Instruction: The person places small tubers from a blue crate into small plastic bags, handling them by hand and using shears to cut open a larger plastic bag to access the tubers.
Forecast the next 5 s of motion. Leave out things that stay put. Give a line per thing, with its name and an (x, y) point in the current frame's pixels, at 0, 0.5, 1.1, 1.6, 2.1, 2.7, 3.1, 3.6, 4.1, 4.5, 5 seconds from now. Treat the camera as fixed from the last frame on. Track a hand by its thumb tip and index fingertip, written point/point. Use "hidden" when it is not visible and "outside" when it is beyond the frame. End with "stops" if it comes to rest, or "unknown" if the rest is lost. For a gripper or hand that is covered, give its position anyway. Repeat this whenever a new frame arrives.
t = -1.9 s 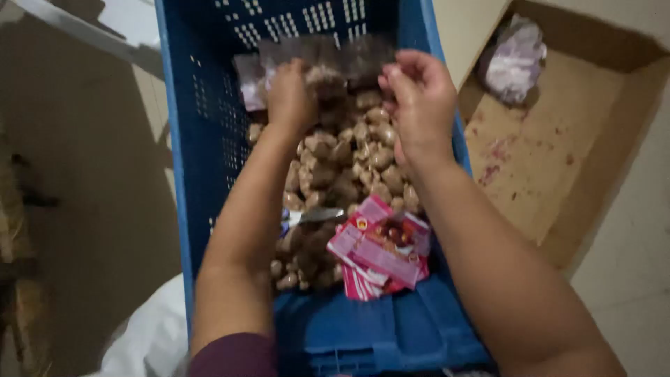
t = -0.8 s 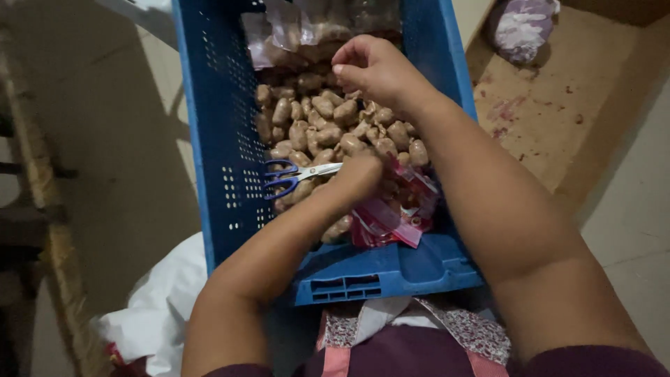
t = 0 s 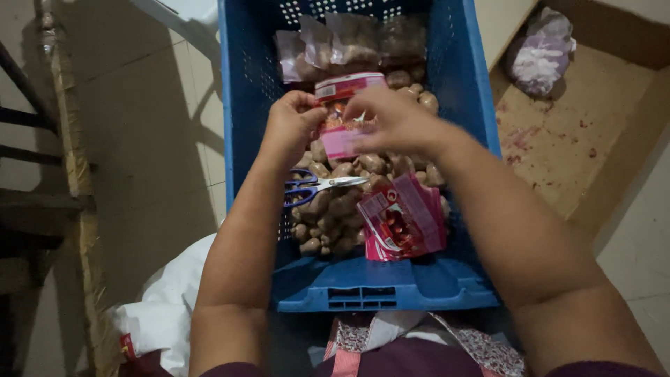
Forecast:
pink and clear plastic pouch: (348, 115) (335, 98) (329, 95) (368, 82) (364, 112) (389, 99) (402, 96) (404, 96) (396, 98) (383, 110) (361, 120)
bunch of small brown tubers: hidden hidden hidden hidden hidden hidden hidden (351, 168) (317, 138) (292, 102) (300, 109)
left hand: (327, 112)/(320, 104) (318, 91)/(304, 82) (318, 93)/(314, 97) (361, 118)/(354, 120) (368, 115)/(360, 107) (355, 153)/(363, 144) (377, 171)/(381, 150) (366, 182)/(357, 166) (318, 143)/(326, 132) (288, 112)/(276, 96) (293, 128)/(274, 101)
right hand: (352, 154)/(349, 121) (360, 118)/(360, 115) (352, 93)/(369, 92) (347, 94)/(365, 99) (349, 90)/(360, 103) (395, 71)/(385, 51) (384, 74)/(383, 57) (385, 66)/(385, 62) (383, 61)/(386, 65) (379, 73)/(378, 70) (364, 93)/(364, 83)

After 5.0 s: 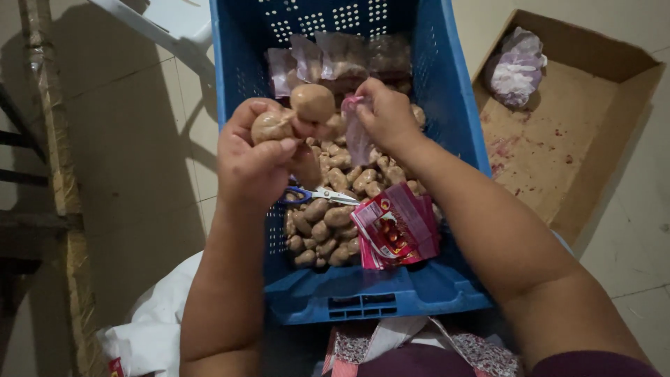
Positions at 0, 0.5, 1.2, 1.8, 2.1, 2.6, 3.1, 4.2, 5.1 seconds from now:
pink and clear plastic pouch: (357, 131) (348, 145) (346, 143) (349, 134) (348, 136) (352, 116) (362, 112) (330, 110) (326, 111)
bunch of small brown tubers: (297, 121) (318, 128) (318, 128) (321, 126) (325, 128) (326, 136) (335, 140) (331, 115) (328, 114)
left hand: (291, 140)/(272, 114) (320, 151)/(306, 127) (316, 148)/(306, 125) (318, 146)/(309, 125) (325, 143)/(316, 127) (343, 138)/(333, 131) (359, 150)/(353, 124) (328, 116)/(323, 101) (337, 121)/(327, 108)
right hand: (356, 107)/(356, 97) (345, 109)/(346, 103) (349, 107)/(342, 101) (348, 99)/(345, 101) (350, 104)/(343, 106) (339, 124)/(344, 125) (336, 133)/(335, 131) (367, 77)/(380, 44) (337, 151)/(329, 112)

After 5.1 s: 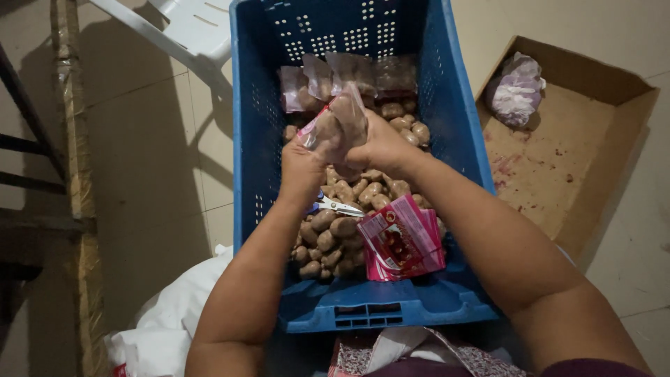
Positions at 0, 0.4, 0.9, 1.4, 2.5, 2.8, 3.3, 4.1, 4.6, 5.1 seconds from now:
pink and clear plastic pouch: (335, 126) (339, 122) (351, 124) (350, 118) (341, 129) (343, 127) (349, 123) (349, 121) (338, 141) (340, 127)
bunch of small brown tubers: (337, 129) (342, 125) (353, 131) (352, 123) (343, 133) (345, 130) (349, 126) (347, 129) (338, 145) (341, 133)
left hand: (346, 136)/(337, 123) (347, 132)/(338, 117) (344, 129)/(357, 137) (336, 171)/(332, 115) (317, 154)/(318, 147) (321, 142)/(315, 140) (323, 134)/(319, 140) (318, 125)/(307, 117) (303, 126)/(302, 130) (325, 150)/(310, 140)
right hand: (345, 164)/(338, 126) (333, 147)/(345, 114) (339, 130)/(349, 124) (344, 110)/(342, 104) (364, 95)/(335, 117) (364, 95)/(336, 114) (375, 89)/(340, 107) (364, 100)/(335, 104) (345, 116)/(325, 122) (364, 102)/(333, 110)

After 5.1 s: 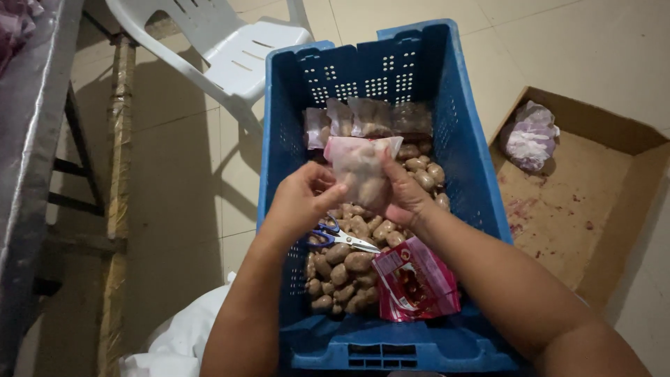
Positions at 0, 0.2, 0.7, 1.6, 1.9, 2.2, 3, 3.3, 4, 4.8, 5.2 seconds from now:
pink and clear plastic pouch: (362, 170) (365, 170) (367, 163) (358, 181) (368, 180) (363, 177) (359, 176) (355, 177) (373, 176) (373, 154) (355, 174)
bunch of small brown tubers: (363, 175) (365, 175) (367, 167) (359, 186) (367, 184) (363, 182) (360, 184) (354, 187) (374, 184) (376, 158) (358, 176)
left hand: (347, 190)/(334, 180) (353, 190)/(344, 185) (337, 171)/(331, 172) (339, 161)/(336, 169) (354, 174)/(349, 177) (348, 176)/(341, 177) (330, 173)/(322, 168) (330, 172)/(322, 169) (353, 178)/(345, 176) (345, 168)/(337, 167) (359, 158)/(359, 169)
right hand: (386, 149)/(356, 153) (388, 149)/(359, 154) (394, 143)/(365, 146) (394, 145)/(351, 153) (396, 144)/(356, 158) (364, 156)/(353, 162) (384, 157)/(368, 146) (358, 170)/(360, 169) (383, 149)/(383, 160) (364, 163)/(358, 153) (347, 199)/(345, 177)

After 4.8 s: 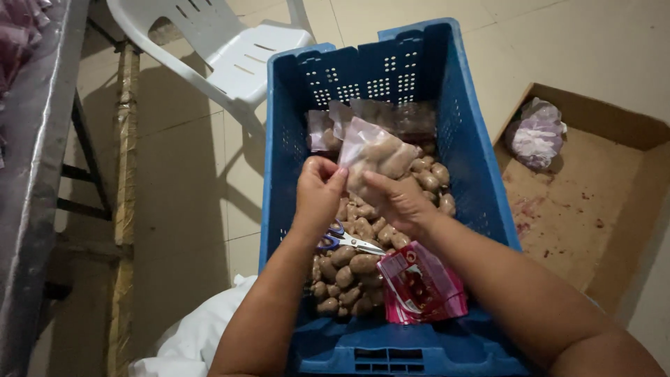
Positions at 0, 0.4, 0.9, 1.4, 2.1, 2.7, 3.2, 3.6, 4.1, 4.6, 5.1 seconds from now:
pink and clear plastic pouch: (374, 156) (352, 178) (348, 174) (360, 179) (364, 181) (368, 174) (373, 159) (367, 186) (378, 190) (348, 186) (408, 105)
bunch of small brown tubers: (377, 160) (356, 179) (349, 177) (361, 182) (364, 184) (369, 177) (375, 162) (368, 189) (377, 194) (394, 145) (406, 109)
left hand: (346, 171)/(338, 170) (359, 160)/(360, 171) (322, 160)/(330, 166) (328, 164)/(334, 171) (342, 156)/(338, 167) (352, 167)/(354, 173) (342, 171)/(334, 162) (355, 160)/(343, 169) (358, 159)/(363, 165) (351, 181)/(348, 185) (388, 68)/(388, 89)
right hand: (364, 165)/(359, 155) (348, 201)/(346, 180) (346, 203)/(347, 192) (364, 223)/(360, 203) (359, 170)/(355, 163) (380, 148)/(366, 153) (375, 159)/(370, 152) (389, 148)/(352, 164) (364, 160)/(359, 167) (459, 110)/(462, 108) (477, 120)/(488, 111)

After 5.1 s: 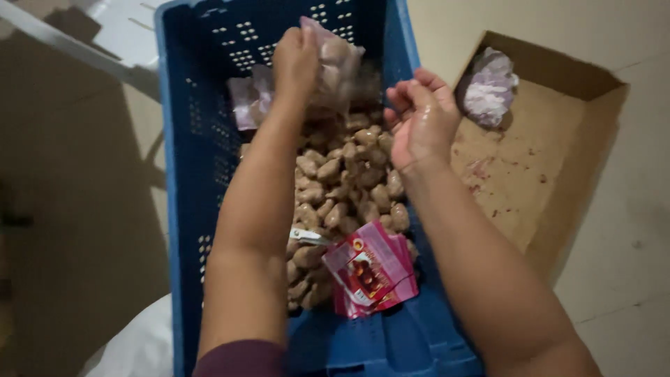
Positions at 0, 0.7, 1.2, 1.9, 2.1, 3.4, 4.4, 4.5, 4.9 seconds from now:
pink and clear plastic pouch: (331, 69) (325, 87) stops
bunch of small brown tubers: (332, 73) (325, 91) stops
pink and clear plastic pouch: (366, 265) (360, 267) (357, 256) (353, 257) (349, 250) (345, 183) (359, 145) (356, 145) (361, 138)
left hand: (306, 19)/(313, 46) (352, 261)/(335, 239) (350, 239)/(341, 237) (353, 235)/(347, 232) (348, 222)/(350, 222) (296, 162)/(295, 163) (354, 163)/(335, 173) (364, 164)/(362, 166) (359, 166)/(349, 166)
right hand: (409, 85)/(421, 74) (349, 95)/(352, 95) (328, 122)/(331, 121) (325, 171)/(331, 160) (357, 242)/(363, 194) (369, 171)/(375, 171) (377, 122)/(365, 108) (374, 126)/(362, 109) (378, 112)/(368, 101)

